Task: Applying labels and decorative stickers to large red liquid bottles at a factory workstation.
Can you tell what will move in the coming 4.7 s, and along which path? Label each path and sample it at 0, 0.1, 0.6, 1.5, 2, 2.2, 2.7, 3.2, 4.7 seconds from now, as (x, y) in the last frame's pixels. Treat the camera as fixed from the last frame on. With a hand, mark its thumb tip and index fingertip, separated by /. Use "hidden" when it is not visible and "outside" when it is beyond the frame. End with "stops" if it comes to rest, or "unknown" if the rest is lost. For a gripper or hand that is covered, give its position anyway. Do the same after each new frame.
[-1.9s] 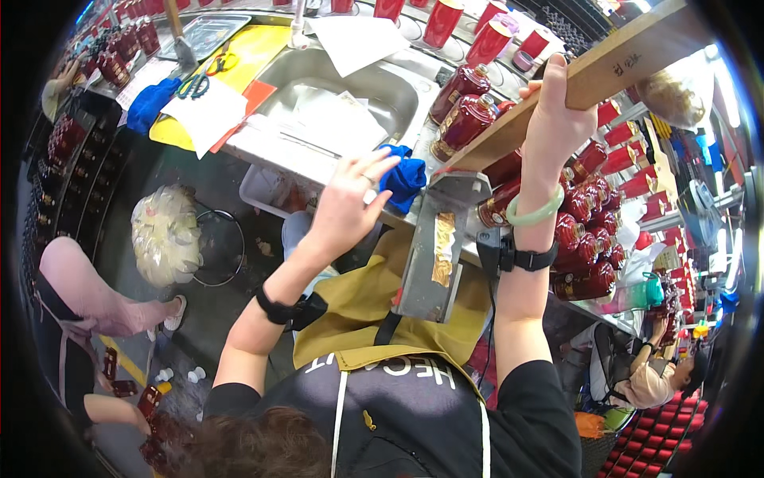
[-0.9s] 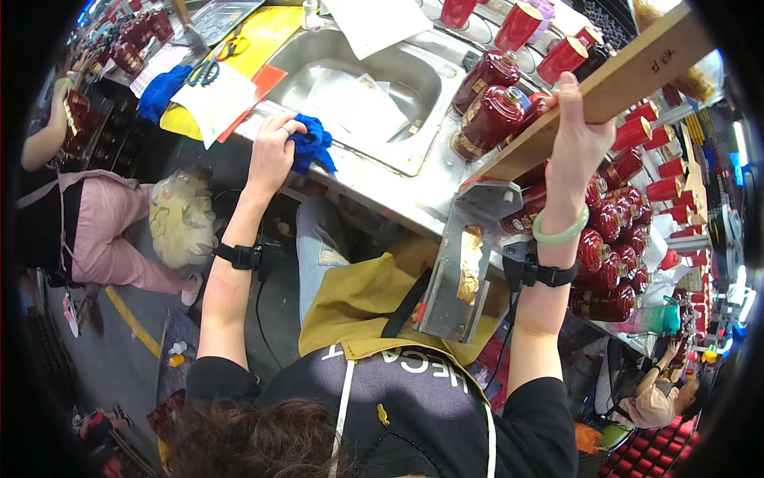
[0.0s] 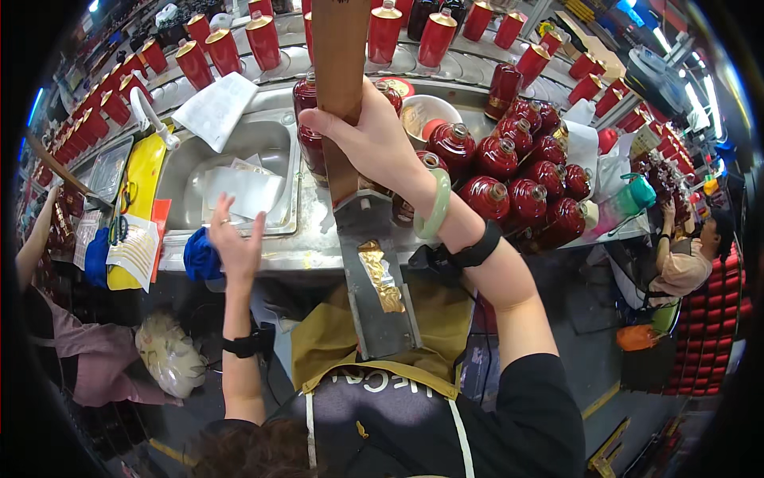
wooden post stand with grey metal cradle: (346, 173) (345, 169) (337, 173) (341, 178) (339, 180) (331, 173) (335, 174) (343, 181) (360, 128)
red bottle with gold label: hidden (380, 163) (380, 163) (380, 163) (379, 158) (378, 153) (399, 140) (421, 124) (422, 126)
white bowl with red item inside: (430, 119) (430, 119) (436, 124) (455, 103) stops
left hand: (259, 219)/(232, 199) (318, 211)/(287, 177) (354, 225)/(338, 194) (335, 172)/(311, 143) (306, 166)/(274, 151) (354, 203)/(341, 182) (325, 136)/(355, 141) (349, 127)/(376, 137) (360, 134)/(349, 106)
right hand: (302, 118)/(322, 87) (337, 120)/(342, 87) (439, 112)/(458, 122) (467, 80)/(469, 75) (384, 143)/(379, 126) (387, 135)/(394, 123) (403, 117)/(419, 106) (425, 103)/(441, 90) (435, 196)/(435, 167)

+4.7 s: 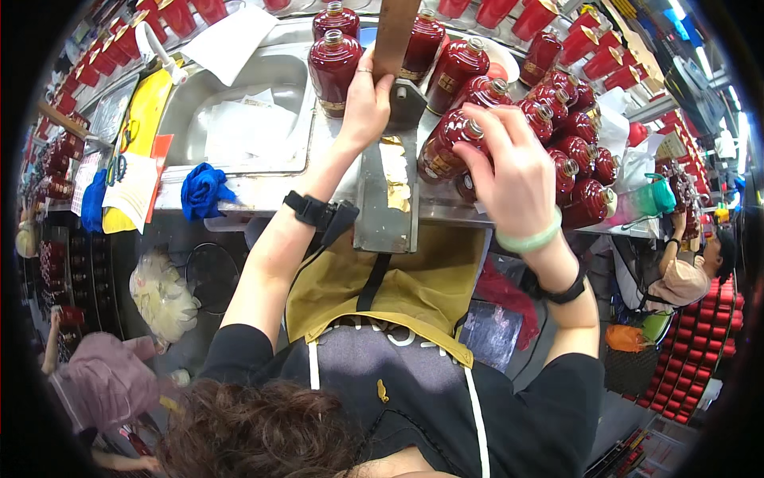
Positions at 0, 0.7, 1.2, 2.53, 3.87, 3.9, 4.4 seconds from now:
wooden post stand with grey metal cradle: (389, 66) (372, 40) stops
blue cloth: (205, 191) (212, 181) (211, 194) (299, 203) (361, 244) (359, 248) (352, 290)
left hand: (387, 74)/(379, 43) (224, 183)/(202, 173) (179, 178)/(200, 161) (334, 164)/(354, 149) (355, 201)/(364, 178) (359, 203)/(369, 181) (343, 218)/(358, 202)
right hand: (466, 149)/(472, 117) (392, 241)/(405, 191) (392, 220)/(410, 170) (361, 165)/(352, 159) (449, 159)/(422, 119) (446, 159)/(418, 119) (406, 202)/(378, 199)

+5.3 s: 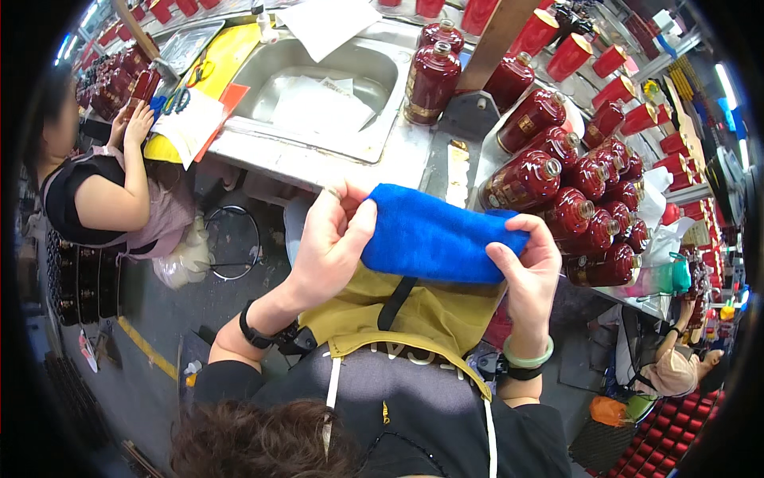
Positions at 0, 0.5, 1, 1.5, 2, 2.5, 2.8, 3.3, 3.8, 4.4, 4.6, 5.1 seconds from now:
blue cloth: (436, 237) (476, 138) (437, 194) (445, 194) (450, 193) (432, 189) stops
red bottle with gold label: (521, 182) (521, 182) (521, 182) (518, 182) (531, 186) (484, 182) (481, 172) (480, 178) (492, 191) (495, 194) (489, 189) (462, 170)
left hand: (372, 210)/(372, 199) (407, 109)/(421, 92) (378, 225)/(384, 221) (438, 274)/(457, 220) (433, 242)/(425, 185) (484, 242)/(457, 152) (368, 213)/(350, 165) (185, 185)/(179, 179) (191, 181)/(189, 179) (202, 184)/(196, 176) (208, 190)/(199, 180) (232, 213)/(221, 197)
right hand: (486, 248)/(506, 222) (544, 173)/(548, 158) (475, 257)/(477, 249) (537, 179)/(551, 157) (570, 177)/(572, 157) (477, 205)/(527, 140) (481, 164)/(527, 135) (477, 165)/(525, 141) (492, 179)/(535, 165) (492, 186)/(538, 173) (488, 178)/(534, 165) (457, 143)/(482, 129)

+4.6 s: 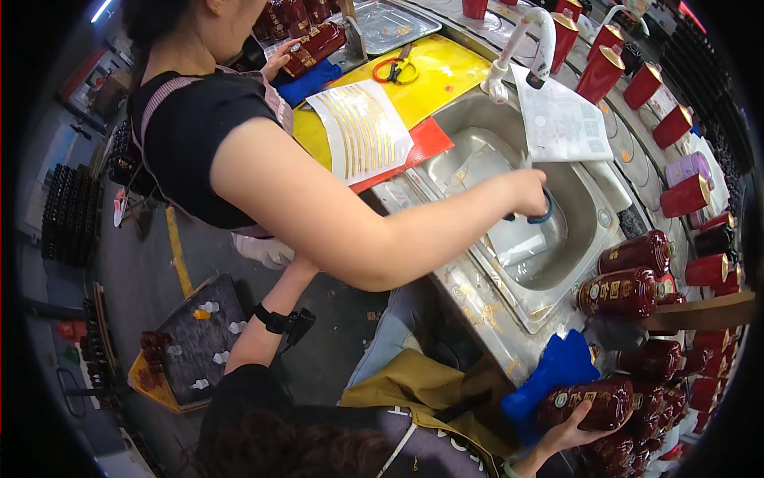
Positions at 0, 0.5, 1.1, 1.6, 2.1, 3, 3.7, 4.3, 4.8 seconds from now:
red bottle with gold label: (587, 405) (584, 386) (589, 364) (581, 372) (592, 387) (595, 359) stops
left hand: (341, 215)/(336, 197) (360, 275)/(357, 250) (377, 305)/(382, 283) (492, 337)/(506, 316) outside unknown
right hand: (594, 401)/(626, 407) (603, 378)/(622, 362) (606, 355)/(616, 344) (604, 358)/(623, 350) (605, 374)/(642, 362) unknown

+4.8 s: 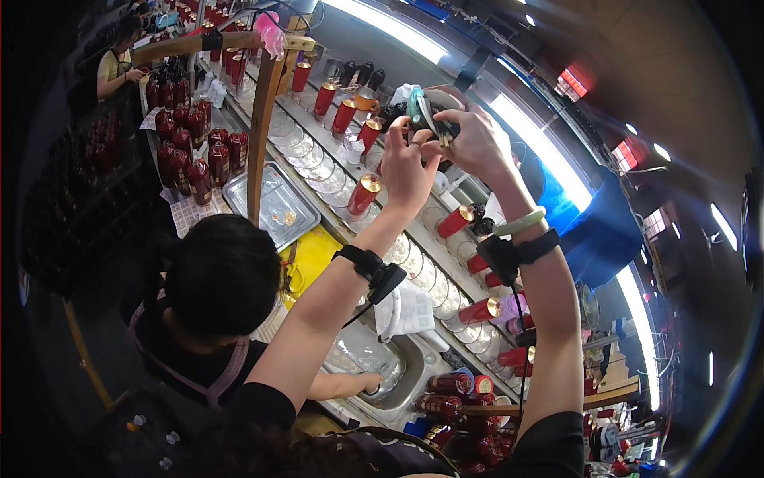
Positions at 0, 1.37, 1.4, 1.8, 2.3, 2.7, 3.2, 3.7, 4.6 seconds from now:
left hand: (434, 154)/(429, 128) (435, 160)/(432, 152) (436, 160)/(432, 153) (430, 159)/(427, 150) (430, 159)/(426, 127) (435, 158)/(425, 126) (430, 155)/(419, 124) (445, 165)/(445, 112) (435, 153)/(431, 121)
right hand: (429, 149)/(434, 120) (444, 142)/(451, 125) (445, 142)/(451, 125) (447, 130)/(453, 126) (447, 131)/(451, 125) (446, 141)/(449, 125) (444, 132)/(449, 117) (445, 156)/(440, 126) (438, 131)/(436, 127)

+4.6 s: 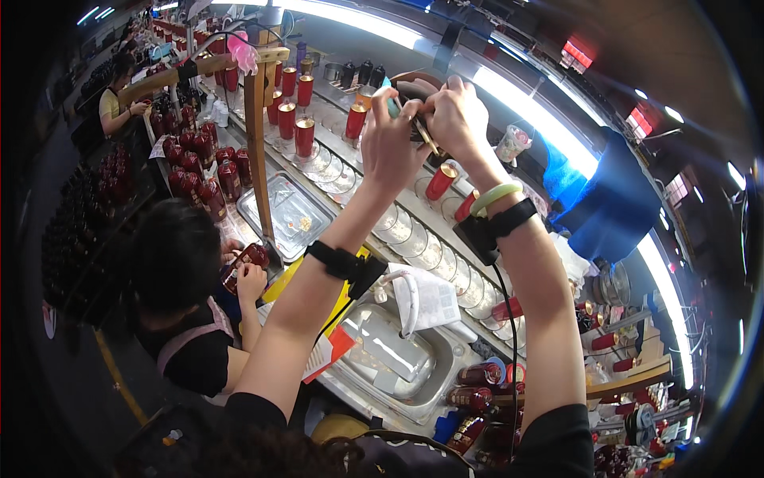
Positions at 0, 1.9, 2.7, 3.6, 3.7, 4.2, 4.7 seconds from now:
left hand: (428, 139)/(417, 107) outside/(503, 466) unknown
right hand: (429, 117)/(427, 113) (436, 465)/(425, 469) outside (455, 468)/(460, 457) (458, 467)/(462, 457) (454, 464)/(448, 454) (449, 463)/(434, 466)

